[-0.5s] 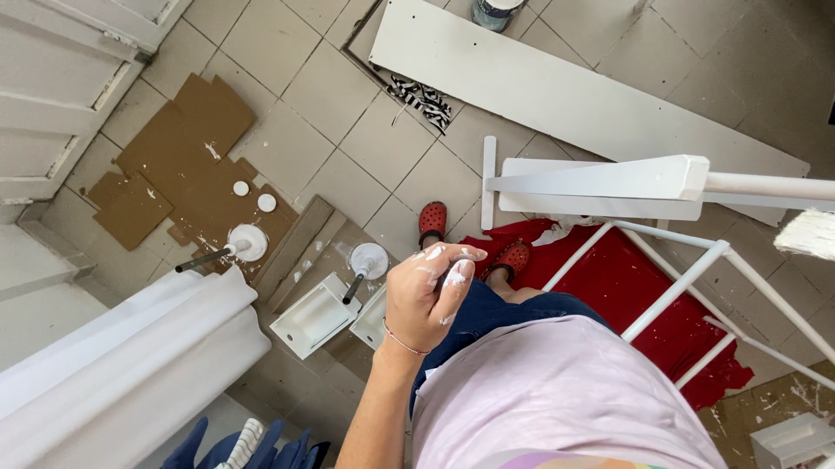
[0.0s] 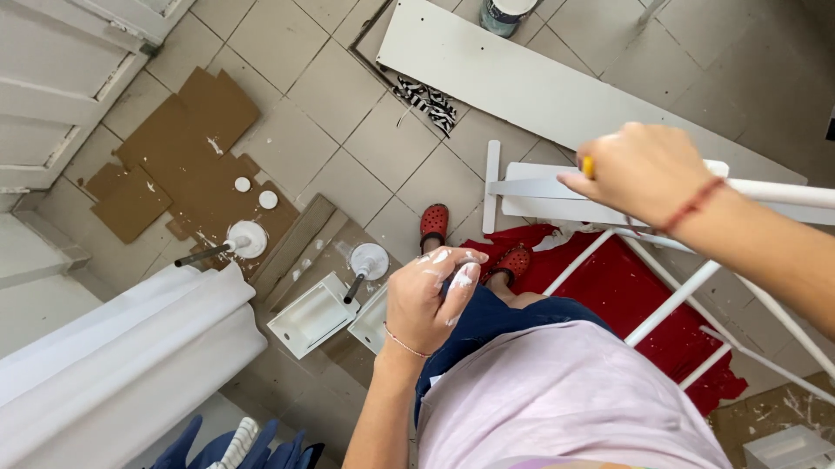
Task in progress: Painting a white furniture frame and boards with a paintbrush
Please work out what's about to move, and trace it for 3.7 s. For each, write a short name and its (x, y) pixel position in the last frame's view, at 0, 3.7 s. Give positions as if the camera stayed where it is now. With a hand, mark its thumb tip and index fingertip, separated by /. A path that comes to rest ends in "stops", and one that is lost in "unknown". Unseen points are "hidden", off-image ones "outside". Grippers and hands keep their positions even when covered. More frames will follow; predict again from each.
paintbrush with yellow handle: (590, 167) (749, 402)
left hand: (471, 265)/(480, 261) (632, 326)/(622, 318)
right hand: (566, 177)/(603, 178) (748, 448)/(763, 422)

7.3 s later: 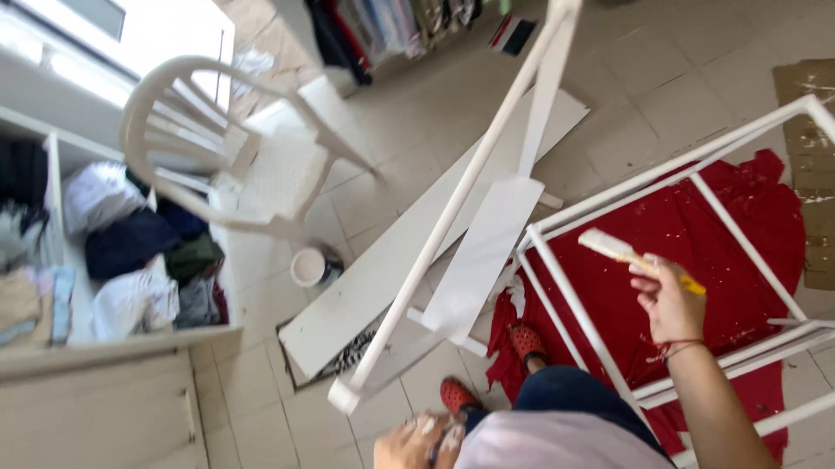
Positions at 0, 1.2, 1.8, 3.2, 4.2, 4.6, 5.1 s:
paintbrush with yellow handle: (638, 261) (421, 327) hidden (477, 367) (655, 299) (685, 345) (615, 429)
left hand: (456, 427)/(456, 418) outside outside outside outside outside outside
right hand: (653, 262)/(648, 255) (441, 328)/(433, 324) unknown

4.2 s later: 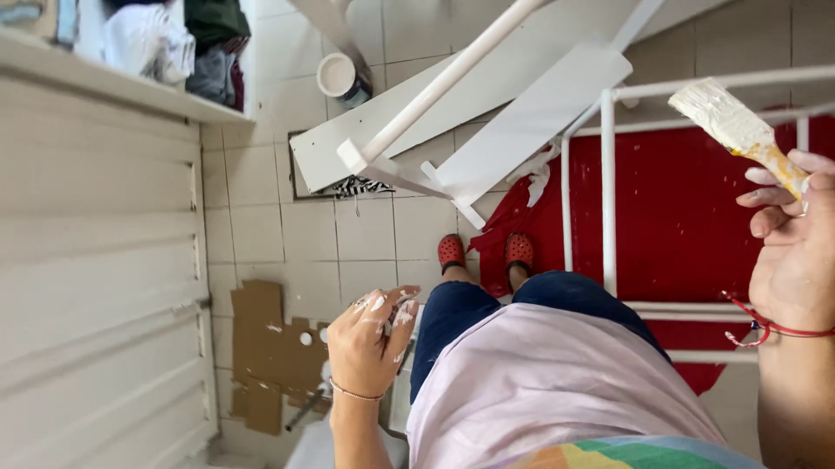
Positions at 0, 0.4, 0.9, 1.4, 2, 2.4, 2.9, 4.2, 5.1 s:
paintbrush with yellow handle: (762, 150) (774, 199) (633, 264) (607, 313) (732, 296) (777, 381) (731, 426) (685, 392) (706, 405)
left hand: (407, 303)/(412, 296) (415, 270)/(423, 264) (426, 267)/(434, 265) (434, 289)/(443, 291) (483, 290)/(488, 287) (607, 308)/(605, 273) (620, 244)/(609, 252) (639, 235)/(620, 225) (605, 213)/(599, 231)
right hand: (815, 179)/(794, 158) (789, 235)/(792, 219) (650, 322)/(648, 282) (615, 361)/(616, 345) (734, 358)/(729, 323) (731, 406)/(738, 385) (694, 399)/(694, 409) (690, 363)/(670, 368) (701, 371)/(689, 384)

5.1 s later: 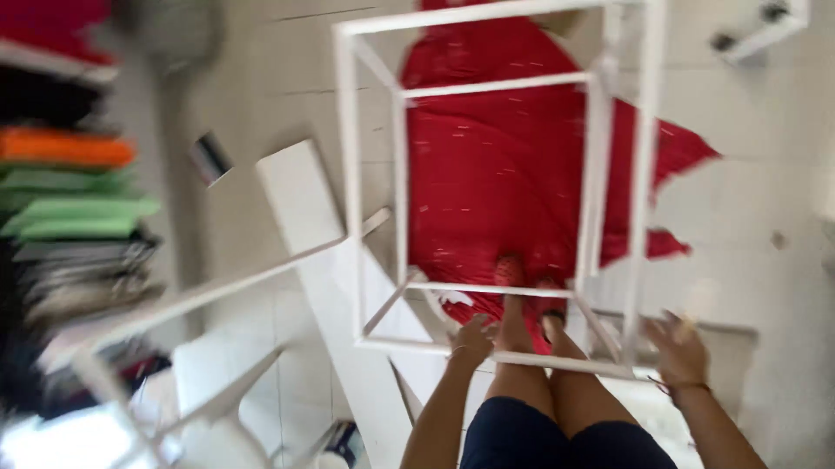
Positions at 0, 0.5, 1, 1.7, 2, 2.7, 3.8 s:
paintbrush with yellow handle: (690, 319) (693, 326) (546, 423) outside outside outside outside
left hand: (468, 318)/(487, 314) (489, 414)/(480, 399) outside outside outside outside outside
right hand: (642, 320)/(662, 314) (648, 340)/(655, 321) (528, 452)/(528, 423) outside outside outside outside

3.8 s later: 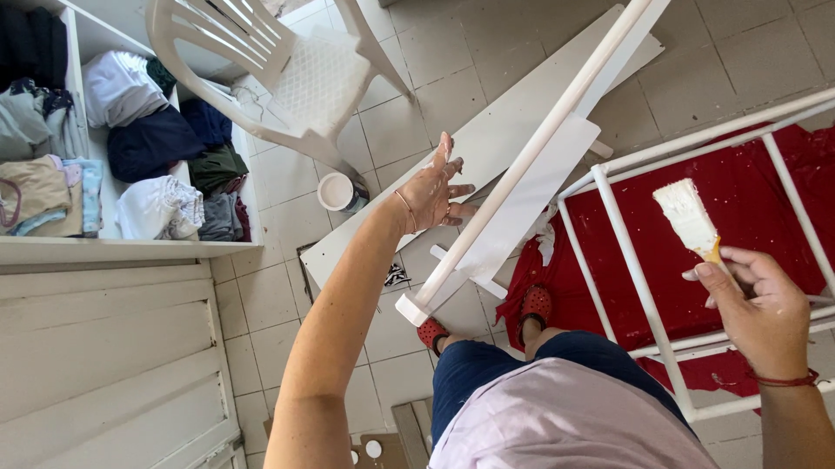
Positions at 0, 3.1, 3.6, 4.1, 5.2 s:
paintbrush with yellow handle: (708, 250) hidden hidden hidden (450, 28)
left hand: (443, 133)/(458, 157) (279, 61)/(288, 33) outside outside outside

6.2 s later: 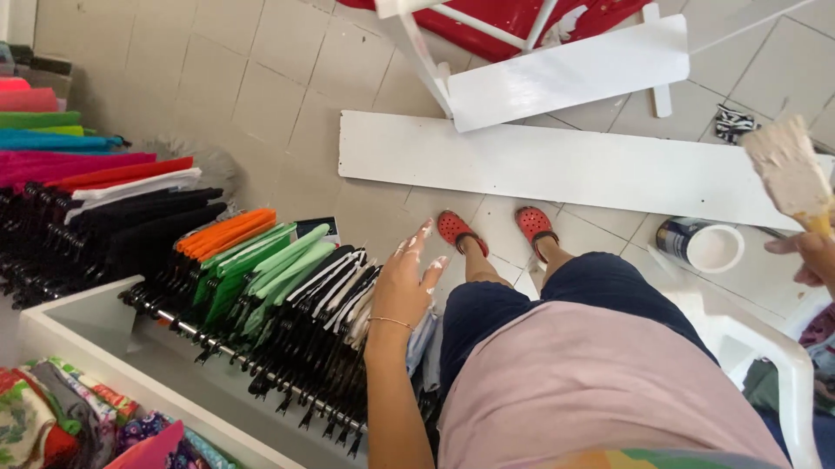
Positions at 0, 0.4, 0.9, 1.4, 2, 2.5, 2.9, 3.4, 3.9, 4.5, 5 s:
paintbrush with yellow handle: (813, 215) (812, 216) (732, 141) (525, 40) (495, 46) (436, 64) (432, 38) (447, 146) (511, 169) (567, 204) (604, 238)
left hand: (441, 259)/(431, 221) (448, 261)/(437, 222) (442, 264)/(431, 224) (442, 273)/(429, 231) (397, 279)/(382, 243) (354, 267)/(345, 231) (339, 260)/(328, 226) (327, 261)/(315, 227) (332, 249)/(325, 215) (351, 218)/(347, 181) (367, 112)/(351, 75)
right hand: (778, 242)/(773, 251) (803, 230)/(808, 213) (726, 173)/(732, 147) (535, 73)/(533, 42) (509, 80)/(505, 57) (443, 97)/(442, 73) (456, 64)/(444, 53) (469, 159)/(460, 150) (532, 191)/(529, 174) (579, 230)/(579, 216) (614, 265)/(618, 247)

